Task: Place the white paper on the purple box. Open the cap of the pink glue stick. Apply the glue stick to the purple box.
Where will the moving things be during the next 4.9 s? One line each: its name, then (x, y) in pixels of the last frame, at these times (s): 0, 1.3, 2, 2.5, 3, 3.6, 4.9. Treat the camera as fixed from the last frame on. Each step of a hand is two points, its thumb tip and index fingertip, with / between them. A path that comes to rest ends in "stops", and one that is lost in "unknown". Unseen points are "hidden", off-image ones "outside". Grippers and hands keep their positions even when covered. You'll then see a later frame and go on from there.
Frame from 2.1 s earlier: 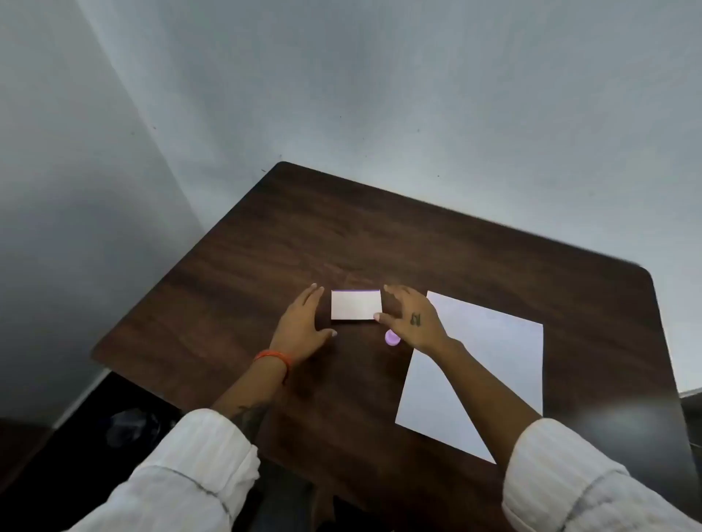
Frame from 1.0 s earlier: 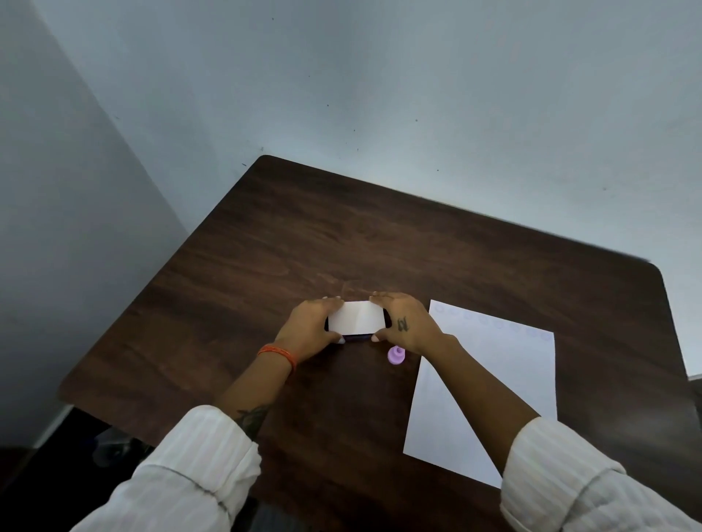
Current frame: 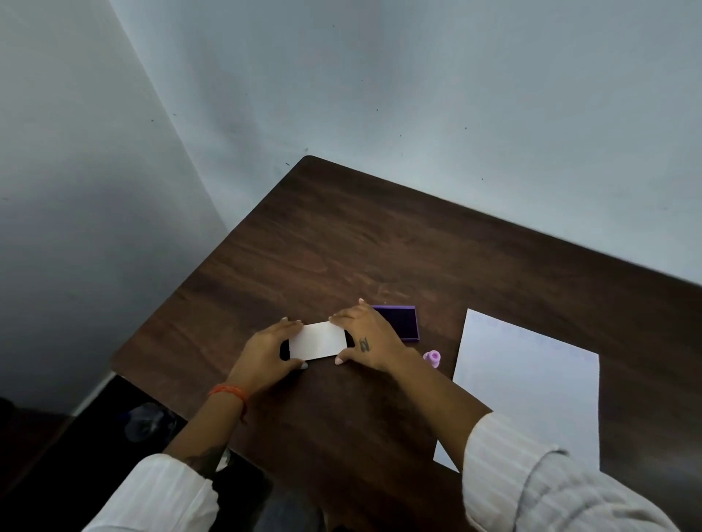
small pink stamp (glue stick): (433, 356) (435, 357) (441, 363) (443, 367) (452, 363) (455, 365) (371, 325)
round pink cap: (431, 362) hidden (430, 365) (430, 368) (425, 368) (416, 373) hidden
left hand: (307, 365)/(300, 319) (432, 362)/(431, 348) (434, 372)/(433, 355) (433, 374)/(432, 354) (426, 374)/(428, 359) (416, 381)/(414, 351) (371, 333)/(367, 297)
right hand: (336, 357)/(331, 314) (431, 349)/(429, 352) (441, 357)/(441, 351) (437, 360)/(441, 356) (453, 356)/(452, 353) (458, 359)/(458, 355) (375, 327)/(369, 309)

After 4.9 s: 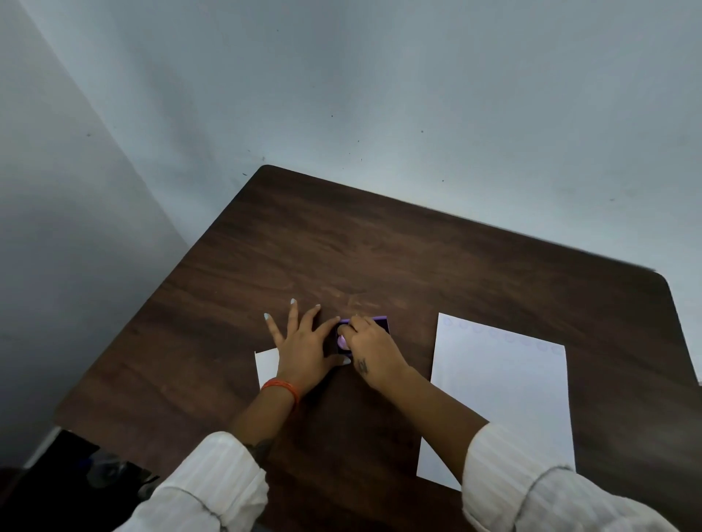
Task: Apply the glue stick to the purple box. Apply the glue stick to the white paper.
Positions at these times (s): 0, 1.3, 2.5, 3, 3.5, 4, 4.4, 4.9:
small pink stamp (glue stick): (343, 341) (370, 320) (461, 328) (446, 331) (441, 331) (455, 325) (489, 338) (437, 385)
left hand: (345, 349)/(338, 312) (350, 356)/(338, 307) (436, 363)/(440, 321) (438, 365)/(439, 321) (436, 361)/(434, 314) (442, 362)/(435, 312) (434, 347)/(420, 302) (393, 408)/(386, 369)
right hand: (347, 344)/(340, 324) (369, 321)/(367, 314) (456, 322)/(461, 323) (444, 329)/(450, 319) (440, 334)/(445, 320) (449, 320)/(455, 319) (489, 337)/(475, 333) (439, 384)/(433, 381)

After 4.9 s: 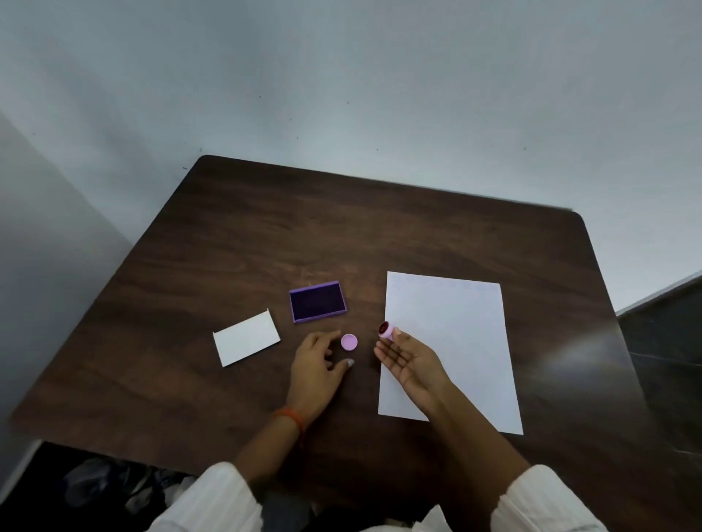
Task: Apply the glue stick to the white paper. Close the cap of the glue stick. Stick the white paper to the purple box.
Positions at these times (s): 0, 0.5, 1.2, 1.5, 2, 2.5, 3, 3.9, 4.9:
small pink stamp (glue stick): (387, 331) (381, 334) (365, 334) (365, 335) (365, 339) (360, 338) (364, 335) (359, 331) (357, 331)
left hand: (351, 360)/(341, 327) (353, 352)/(350, 331) (355, 346)/(353, 324) (355, 346)/(353, 328) (356, 345)/(354, 329) (355, 346)/(353, 331) (356, 344)/(353, 329) (348, 349)/(336, 316) (247, 362)/(220, 321)
right hand: (389, 331)/(383, 328) (382, 334)/(375, 329) (357, 333)/(356, 325) (356, 334)/(354, 326) (353, 335)/(354, 332) (354, 333)/(355, 329) (355, 336)/(357, 323) (351, 324)/(357, 330) (265, 349)/(253, 302)

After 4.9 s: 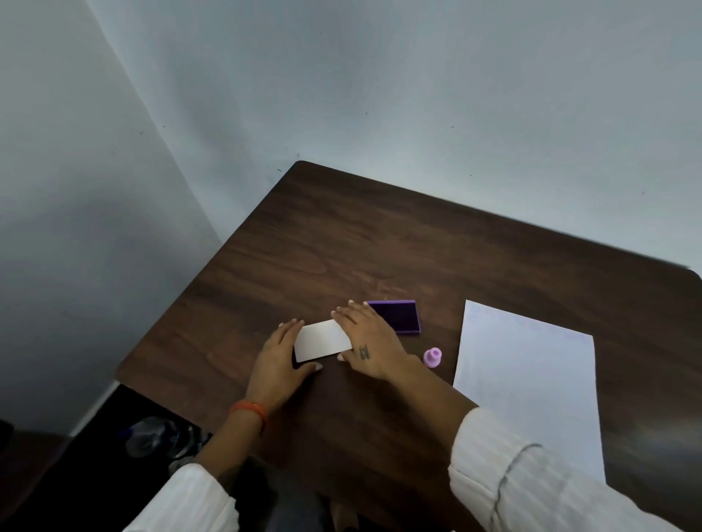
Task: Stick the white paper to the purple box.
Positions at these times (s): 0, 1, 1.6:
white rectangular ink pad lid: (322, 340) (394, 317) (394, 316)
left hand: (319, 362)/(300, 318) (379, 331)/(372, 295) (380, 330)/(372, 296)
right hand: (338, 354)/(333, 306) (406, 330)/(405, 296) (405, 330)/(404, 296)

